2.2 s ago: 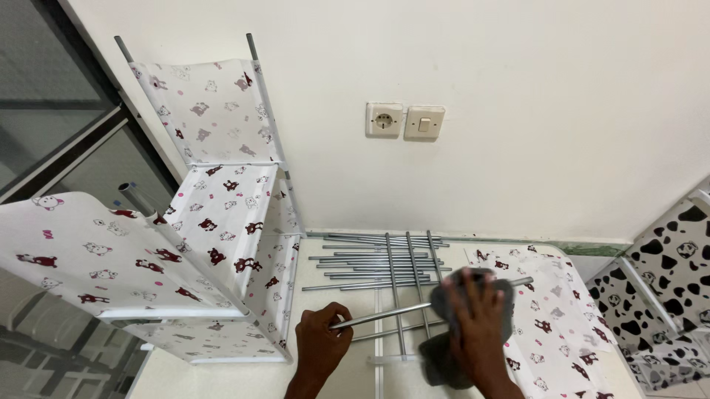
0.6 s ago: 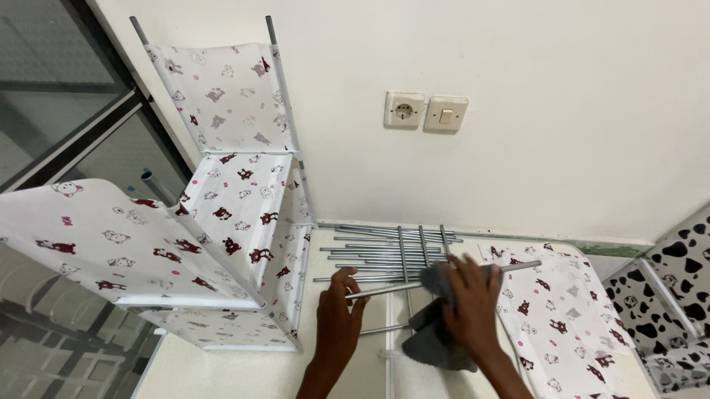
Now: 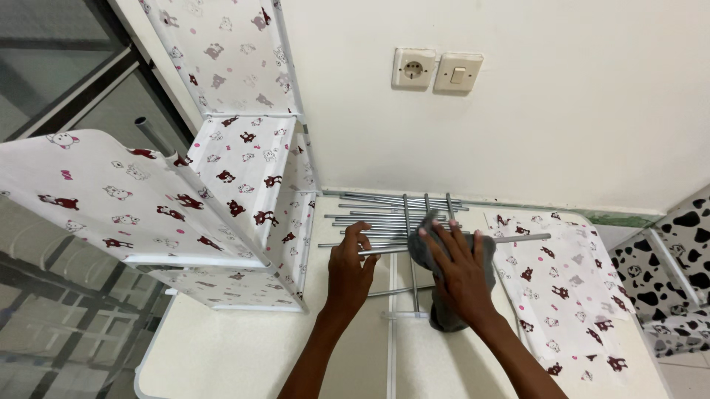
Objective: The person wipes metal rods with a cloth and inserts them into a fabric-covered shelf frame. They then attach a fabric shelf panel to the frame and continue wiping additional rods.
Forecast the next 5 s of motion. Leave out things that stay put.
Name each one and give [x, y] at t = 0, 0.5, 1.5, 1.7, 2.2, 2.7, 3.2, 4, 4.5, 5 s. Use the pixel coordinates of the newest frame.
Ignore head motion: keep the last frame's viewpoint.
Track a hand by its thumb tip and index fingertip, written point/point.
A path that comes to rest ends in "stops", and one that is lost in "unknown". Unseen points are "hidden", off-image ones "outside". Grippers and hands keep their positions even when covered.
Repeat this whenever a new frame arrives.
dark gray cloth: [442, 275] [493, 283] [437, 290] [438, 296] [475, 289] [517, 283] [433, 292] [524, 275] [432, 278] [452, 285]
silver metal rod: [455, 244] [438, 244] [479, 274] [464, 262] [473, 272] [411, 233] [480, 253] [458, 251] [480, 233] [477, 249]
left hand: [375, 258]/[367, 227] [356, 264]/[358, 258] [383, 277]/[385, 274] [374, 271]/[373, 266] [377, 277]/[369, 262] [348, 267]/[347, 263] [401, 262]/[391, 300] [375, 266]/[357, 290] [407, 278]/[403, 282] [399, 257]/[394, 284]
right hand: [444, 267]/[438, 227] [508, 265]/[537, 229] [426, 282]/[411, 251] [441, 279]/[430, 243] [436, 282]/[421, 262] [544, 260]/[567, 230] [451, 276]/[453, 234] [558, 253]/[592, 225] [441, 276]/[432, 239] [451, 273]/[452, 229]

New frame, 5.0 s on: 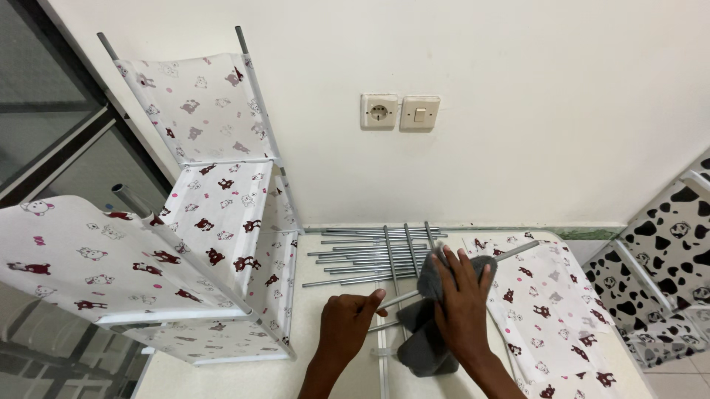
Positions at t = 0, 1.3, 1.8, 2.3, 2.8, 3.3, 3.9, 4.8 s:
dark gray cloth: [435, 316] [428, 335] [440, 331] [464, 315] [428, 330] [440, 319] [483, 349] [499, 355]
silver metal rod: [455, 277] [451, 271] [454, 277] [445, 290] [458, 277] [455, 292] [411, 283] [466, 316]
left hand: [382, 293]/[380, 320] [393, 315]/[381, 339] [395, 333]/[396, 325] [377, 345]/[385, 346] [392, 331]/[385, 314] [394, 330]/[380, 335] [359, 331]/[351, 355] [375, 366]/[375, 368]
right hand: [433, 304]/[429, 260] [435, 312]/[424, 270] [438, 318]/[423, 277] [462, 304]/[450, 262] [429, 332]/[416, 284] [451, 316]/[426, 276] [514, 315]/[518, 281] [437, 337]/[434, 341]

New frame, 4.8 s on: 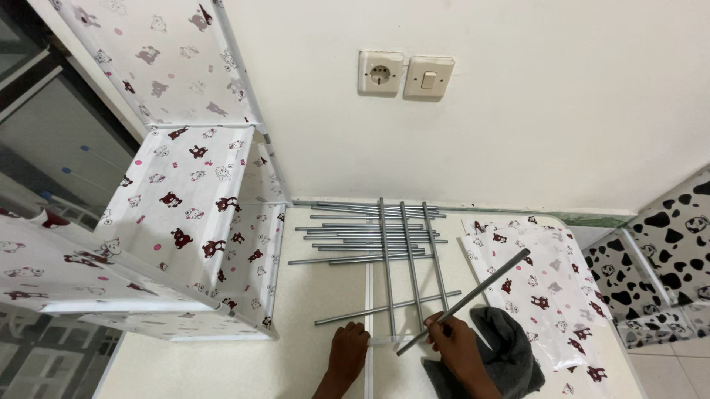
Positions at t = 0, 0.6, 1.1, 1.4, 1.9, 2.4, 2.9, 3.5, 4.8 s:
silver metal rod: [463, 301] [415, 300] [416, 301] [388, 283] [383, 287] [385, 295] [359, 289] [361, 293] [423, 344]
white connector frame with metal rods: [413, 277] [414, 259] [404, 244] [410, 246] [411, 248] [424, 275] [424, 278] [426, 279] [440, 278]
left hand: [364, 342]/[364, 344] [365, 334]/[367, 327] [361, 327]/[363, 290] [361, 328]/[362, 291] [369, 330]/[359, 307] [366, 331]/[356, 312] [366, 332]/[354, 308] [367, 331]/[359, 312] [352, 328]/[359, 323]
right hand: [430, 322]/[427, 324] [383, 315]/[384, 314] [378, 315]/[376, 314] [365, 305]/[369, 309] [363, 311]/[364, 313] [362, 316]/[361, 311] [346, 307]/[345, 290] [348, 308]/[351, 293] [410, 350]/[396, 345]

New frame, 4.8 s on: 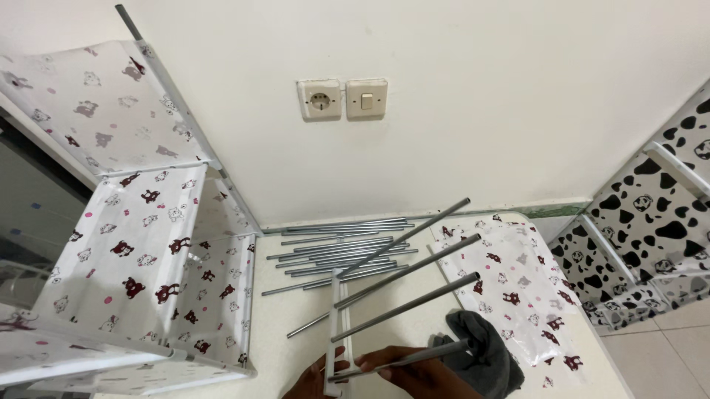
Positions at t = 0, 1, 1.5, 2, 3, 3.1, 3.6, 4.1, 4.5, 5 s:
silver metal rod: [402, 361] [377, 367] outside hidden hidden hidden hidden hidden hidden hidden
white connector frame with metal rods: [394, 297] [355, 318] [354, 340] [344, 347] [350, 338] [349, 342] [350, 336] stops
bear-print fabric panel: [513, 290] [500, 287] [504, 310] [516, 308] [515, 318] [514, 317] [505, 306] [501, 297] [500, 298] [491, 291]
left hand: [333, 355]/[342, 348] [267, 360]/[287, 362] [263, 373]/[284, 379] [268, 372]/[276, 377] [400, 302]/[400, 290] [396, 301]/[400, 293] [394, 296]/[397, 288] [405, 282]/[403, 286] [407, 283]/[407, 285] [403, 287]/[405, 277]
right hand: [381, 372]/[367, 368] [508, 279]/[509, 270] [505, 307]/[492, 283] [449, 312]/[432, 297] [456, 330]/[462, 320] [464, 330]/[465, 321] [453, 291]/[456, 281] [434, 284]/[438, 282] [430, 281]/[429, 283] [423, 277]/[419, 269]

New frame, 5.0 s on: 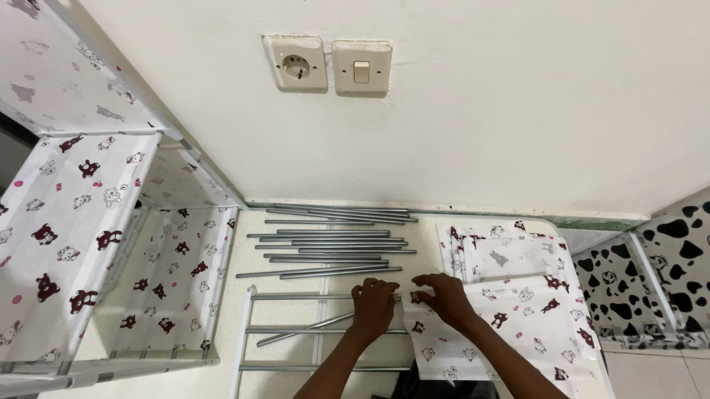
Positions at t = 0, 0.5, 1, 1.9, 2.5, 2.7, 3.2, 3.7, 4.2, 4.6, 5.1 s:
silver metal rod: hidden outside [317, 384] [316, 387] [333, 379] [334, 381] [330, 386] [349, 378] [347, 386] hidden hidden
white connector frame with metal rods: [324, 338] [321, 349] [319, 336] [317, 339] [320, 329] [326, 329] [327, 330] [334, 324] [331, 329] [318, 313] [267, 342]
bear-print fabric panel: [494, 330] [493, 336] [490, 333] [489, 335] [477, 332] [478, 328] [483, 334] [475, 324] [460, 334] [416, 334] [357, 332]
left hand: [392, 297]/[397, 286] [395, 398]/[398, 389] [393, 386]/[398, 378] [398, 388]/[399, 367] [253, 336]/[225, 337] [249, 332]/[243, 339] [247, 333]/[259, 341] [268, 329]/[282, 338] [294, 329]/[308, 339] [319, 331]/[331, 339] [268, 341]/[273, 337]
right hand: [417, 293]/[415, 281] [441, 387]/[427, 368] [431, 381]/[425, 368] [420, 388]/[416, 375] [388, 336]/[406, 335] [404, 327]/[413, 328] [409, 326]/[422, 333] [396, 316]/[410, 322] [370, 321]/[388, 328] [324, 329]/[340, 333] [390, 293]/[397, 275]

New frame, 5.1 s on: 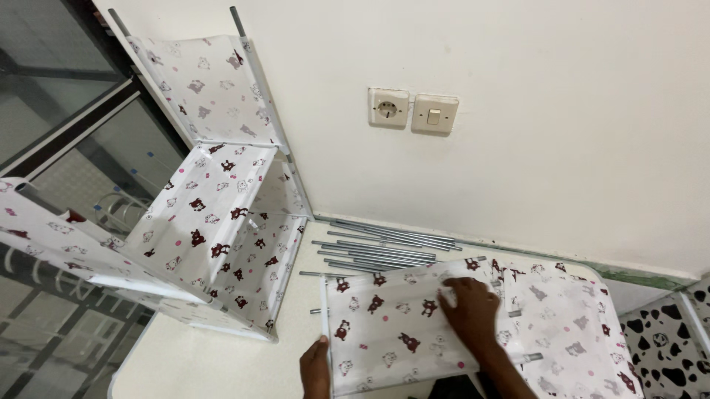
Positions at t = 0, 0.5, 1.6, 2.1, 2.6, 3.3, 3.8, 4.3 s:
dark gray cloth: [455, 389] [455, 389] [455, 389] [455, 389] [455, 389] [455, 389] outside [468, 392]
white connector frame with metal rods: [326, 332] [302, 355] [310, 354] stops
bear-print fabric panel: [410, 327] [382, 348] [376, 340] stops
white plastic connector bar: hidden hidden outside hidden hidden [277, 378] [423, 364] [434, 367]
left hand: [325, 335]/[327, 334] [308, 349]/[305, 351] [165, 329]/[162, 324] [189, 309]/[177, 286] [174, 309]/[169, 301] [294, 386]/[290, 375] [410, 398]/[405, 381] [435, 381]/[430, 367]
right hand: [440, 301]/[448, 286] [451, 331]/[449, 336] [360, 310]/[364, 293] [336, 316]/[347, 309] [352, 328]/[360, 323] [466, 355]/[478, 329] [520, 379]/[521, 361] [461, 375]/[456, 347]

